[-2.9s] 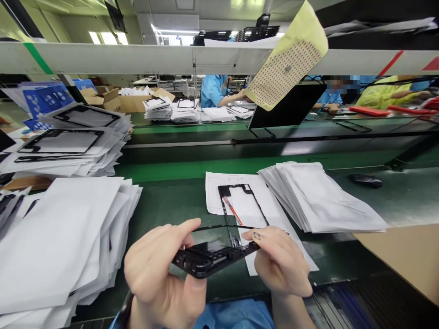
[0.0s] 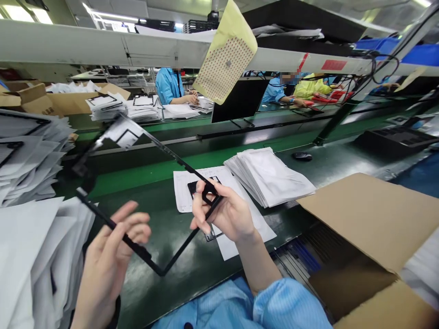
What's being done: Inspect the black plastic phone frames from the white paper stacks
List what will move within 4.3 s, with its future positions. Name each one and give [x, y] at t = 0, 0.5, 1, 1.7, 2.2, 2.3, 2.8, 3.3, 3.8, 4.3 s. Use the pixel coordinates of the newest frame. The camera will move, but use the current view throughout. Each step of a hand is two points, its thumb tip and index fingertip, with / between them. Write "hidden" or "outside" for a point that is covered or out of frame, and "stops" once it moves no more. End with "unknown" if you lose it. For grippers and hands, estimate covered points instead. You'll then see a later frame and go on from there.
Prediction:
black plastic frame: [145, 190] [157, 210] [175, 208] [99, 222] [76, 262] [79, 262] [113, 227] [170, 209] [171, 196] [171, 199]
left hand: [129, 219]/[120, 209] [111, 216]/[121, 200] [105, 228]/[120, 208] [87, 247]/[94, 235] [90, 282]/[83, 268] [87, 280]/[75, 270] outside/[26, 282] [116, 196]/[136, 184] [101, 198]/[143, 178] [109, 197]/[143, 181]
right hand: [214, 182]/[201, 192] [250, 246]/[200, 190] [267, 258]/[213, 193] [204, 182]/[182, 181] [198, 194]/[202, 216] [199, 195]/[204, 216] [198, 210]/[199, 219] [203, 195]/[195, 192] [212, 178]/[194, 169] [211, 182]/[195, 172]

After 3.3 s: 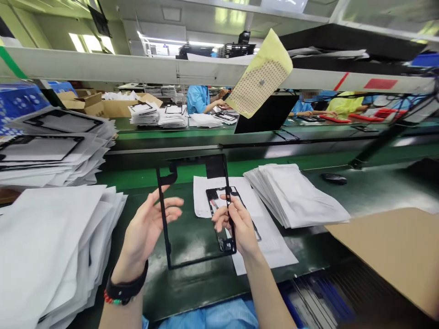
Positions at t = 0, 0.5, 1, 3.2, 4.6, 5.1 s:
black plastic frame: [196, 210] [196, 199] [195, 202] [39, 233] hidden hidden
black plastic frame: hidden hidden hidden hidden [193, 231] [211, 240]
white paper sleeve: [302, 193] [302, 193] [302, 193] [263, 184] outside outside
left hand: [155, 191]/[170, 183] [141, 191]/[174, 179] [146, 191]/[173, 182] [154, 235]/[145, 209] unknown
right hand: [228, 202]/[220, 199] [236, 188]/[217, 177] [235, 192]/[218, 180] [270, 173]/[271, 176] [230, 212]/[226, 208] [226, 224]/[223, 222]

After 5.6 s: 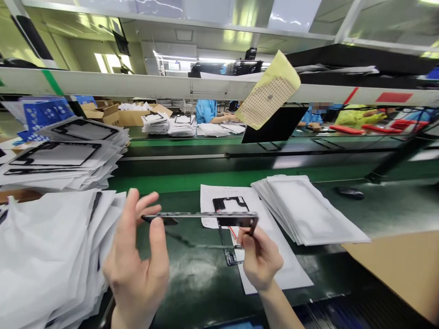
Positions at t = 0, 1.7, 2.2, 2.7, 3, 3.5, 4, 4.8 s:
black plastic frame: [202, 228] [222, 264] [218, 262] [200, 203] [196, 217] [215, 226] [219, 227] [208, 229]
right hand: [244, 235]/[237, 231] outside/[266, 308] outside/[248, 300] [252, 204]/[242, 213] [269, 228]/[245, 212] [317, 266]/[270, 216] [303, 247]/[262, 209] [254, 235]/[234, 243]

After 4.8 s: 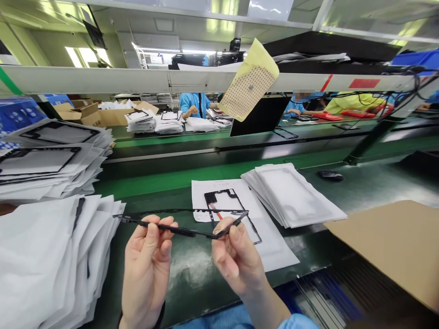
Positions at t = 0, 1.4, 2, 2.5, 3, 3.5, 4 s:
black plastic frame: [184, 222] [190, 207] [192, 207] [194, 210] [192, 211] outside [9, 249]
left hand: [164, 228]/[155, 220] [152, 198]/[168, 190] [142, 214]/[169, 197] [156, 208]/[169, 201] [171, 213]/[168, 205] outside [90, 261]/[80, 241]
right hand: [232, 223]/[215, 233] [213, 201]/[212, 193] [214, 205]/[213, 198] [215, 205]/[213, 199] [214, 207]/[211, 200] [219, 202]/[217, 196] unknown

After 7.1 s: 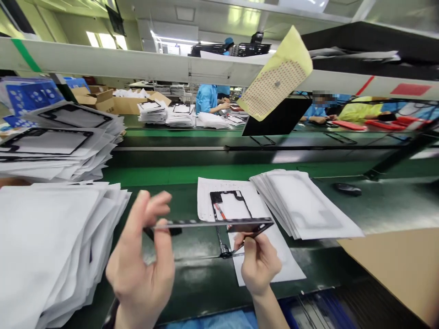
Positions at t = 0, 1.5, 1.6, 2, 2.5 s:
black plastic frame: [209, 236] [228, 251] [226, 250] [222, 247] [216, 239]
right hand: [246, 236]/[237, 237] [233, 220]/[228, 229] [230, 220]/[228, 229] [233, 221]/[229, 231] [240, 220]/[231, 228]

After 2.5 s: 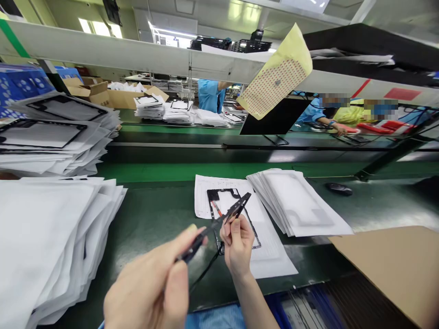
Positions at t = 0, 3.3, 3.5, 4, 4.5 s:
black plastic frame: [214, 236] [175, 231] [195, 190] [189, 218] [181, 224]
left hand: [173, 249]/[187, 223] [135, 197]/[112, 174] [170, 209]/[170, 211] [147, 221]/[135, 219] [140, 230]/[124, 224]
right hand: [237, 217]/[227, 226] [240, 227]/[220, 231] [247, 210]/[235, 206] [274, 257]/[249, 215] [295, 298]/[251, 227]

